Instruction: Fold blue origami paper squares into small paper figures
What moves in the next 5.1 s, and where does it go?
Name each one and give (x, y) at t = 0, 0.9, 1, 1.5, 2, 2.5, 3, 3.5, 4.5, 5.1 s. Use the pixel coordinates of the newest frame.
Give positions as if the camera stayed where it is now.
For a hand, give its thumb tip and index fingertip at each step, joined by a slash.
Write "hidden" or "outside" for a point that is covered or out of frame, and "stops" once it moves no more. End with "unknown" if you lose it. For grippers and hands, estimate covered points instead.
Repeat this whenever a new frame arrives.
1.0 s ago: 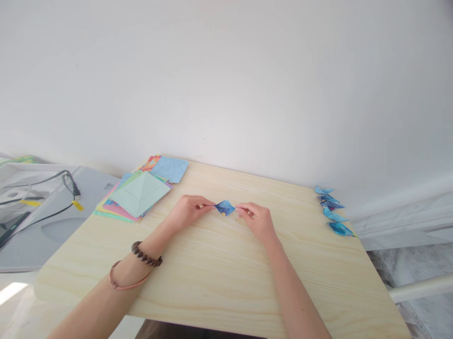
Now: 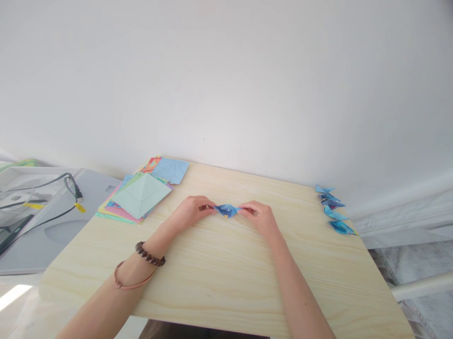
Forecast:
blue patterned origami figure: (226, 210) (321, 232) (333, 237) (346, 238) (346, 239) (344, 236) (348, 240) stops
left hand: (216, 211)/(218, 209) (259, 220)/(262, 210) (260, 224)/(264, 212) (257, 229)/(263, 217) (257, 229)/(263, 218) (256, 230)/(261, 216) (256, 229)/(261, 216) (256, 229)/(262, 216) (255, 234)/(260, 224) (157, 204)/(158, 196)
right hand: (240, 212)/(239, 207) (340, 243)/(333, 236) (355, 249)/(347, 242) (370, 246)/(365, 241) (367, 246)/(363, 241) (368, 245)/(364, 241) (370, 245)/(366, 241) (368, 244)/(360, 241) (357, 251)/(367, 244) (221, 220)/(215, 213)

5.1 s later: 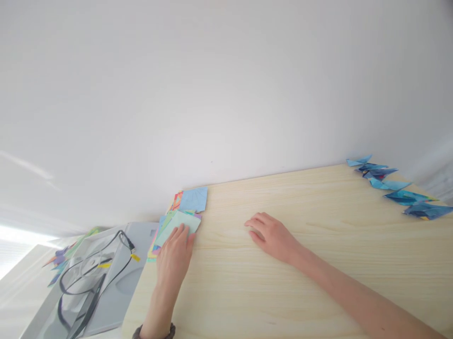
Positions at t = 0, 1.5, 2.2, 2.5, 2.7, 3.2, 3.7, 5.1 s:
mint green origami sheet: (178, 225) (253, 219) (257, 233) stops
left hand: (193, 234)/(191, 227) (244, 209)/(250, 209) (238, 229)/(247, 227) (243, 237)/(251, 228) (242, 236)/(252, 229) (240, 240)/(249, 237) (243, 246)/(251, 243) (243, 248)/(254, 246)
right hand: (256, 233)/(247, 227) (265, 217)/(252, 206) (273, 224)/(258, 224) (277, 227)/(263, 226) (277, 225)/(262, 229) (274, 244)/(262, 234) (277, 241)/(265, 235) (278, 245)/(270, 244)

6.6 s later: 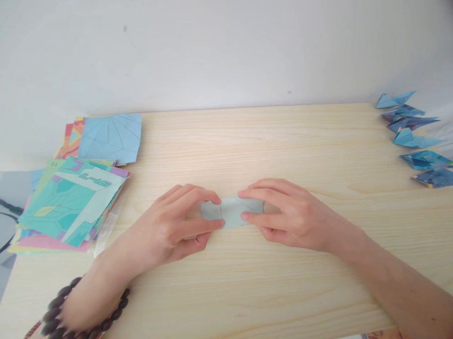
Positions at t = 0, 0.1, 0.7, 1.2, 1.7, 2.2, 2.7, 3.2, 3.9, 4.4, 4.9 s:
left hand: (206, 228)/(223, 226) (207, 226)/(223, 224) (204, 228)/(222, 227) (201, 226)/(222, 222) (204, 226)/(220, 228) (203, 229)/(218, 228) (203, 229)/(219, 227) (213, 214)/(228, 202) (209, 210)/(226, 196) (215, 207)/(228, 198) (213, 208)/(227, 199)
right hand: (262, 221)/(248, 220) (263, 220)/(248, 219) (262, 219)/(247, 217) (263, 218)/(246, 218) (262, 219)/(247, 217) (261, 220)/(244, 218) (260, 220)/(245, 219) (254, 214)/(239, 209) (251, 213)/(232, 197) (240, 189)/(236, 192) (241, 189)/(241, 187)

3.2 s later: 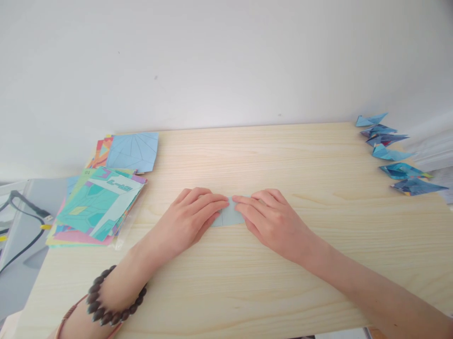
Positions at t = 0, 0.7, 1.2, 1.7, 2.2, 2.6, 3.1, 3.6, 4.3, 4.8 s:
left hand: (215, 215)/(228, 205) (212, 211)/(226, 200) (217, 209)/(228, 201) (215, 210)/(228, 203) (215, 209)/(227, 202) (214, 210)/(227, 203) (214, 209)/(227, 201) (215, 210)/(229, 200) (208, 212)/(212, 205) (208, 213)/(208, 206)
right hand: (249, 215)/(237, 211) (248, 215)/(231, 201) (238, 194)/(235, 197) (239, 194)/(239, 192) (249, 194)/(247, 190) (262, 193)/(257, 189) (240, 191)/(241, 188) (237, 195)/(237, 189) (244, 194)/(238, 187) (259, 194)/(251, 188)

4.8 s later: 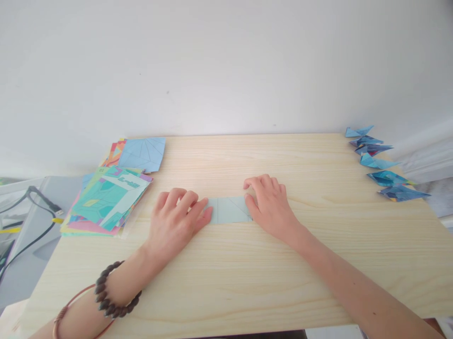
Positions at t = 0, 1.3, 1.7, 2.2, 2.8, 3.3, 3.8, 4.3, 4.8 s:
mint green origami sheet: (226, 210) (235, 212) (229, 221) (230, 224) (240, 218) (228, 218) (229, 226) (223, 222) (231, 219)
left hand: (205, 210)/(206, 203) (229, 202)/(231, 206) (225, 206)/(227, 209) (221, 212)/(226, 215) (203, 207)/(207, 209) (223, 210)/(224, 213) (223, 215)/(223, 216) (220, 207)/(217, 211) (221, 215)/(233, 208)
right hand: (253, 195)/(246, 189) (249, 203)/(248, 203) (240, 207)/(238, 209) (241, 213)/(240, 221) (254, 207)/(254, 214) (239, 210)/(237, 211) (236, 217)/(236, 218) (242, 213)/(245, 211) (244, 211)/(245, 199)

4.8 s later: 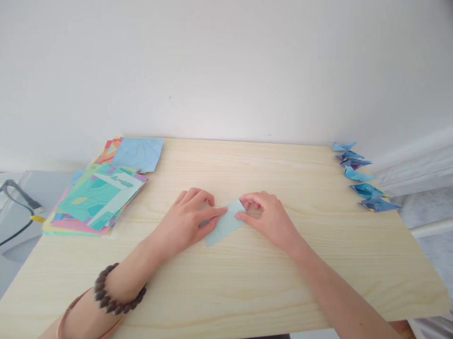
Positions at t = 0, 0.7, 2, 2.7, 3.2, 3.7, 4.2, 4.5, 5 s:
mint green origami sheet: (224, 223) (216, 223) stops
left hand: (215, 219)/(227, 212) (207, 215)/(223, 210) (206, 212)/(223, 209) stops
right hand: (238, 215)/(239, 204) (241, 216)/(228, 210) (239, 219)/(230, 214) (239, 220)/(232, 212) (240, 221)/(231, 217) (244, 222)/(230, 218) (244, 222)/(230, 219) (243, 222)/(230, 219) (248, 223)/(231, 218)

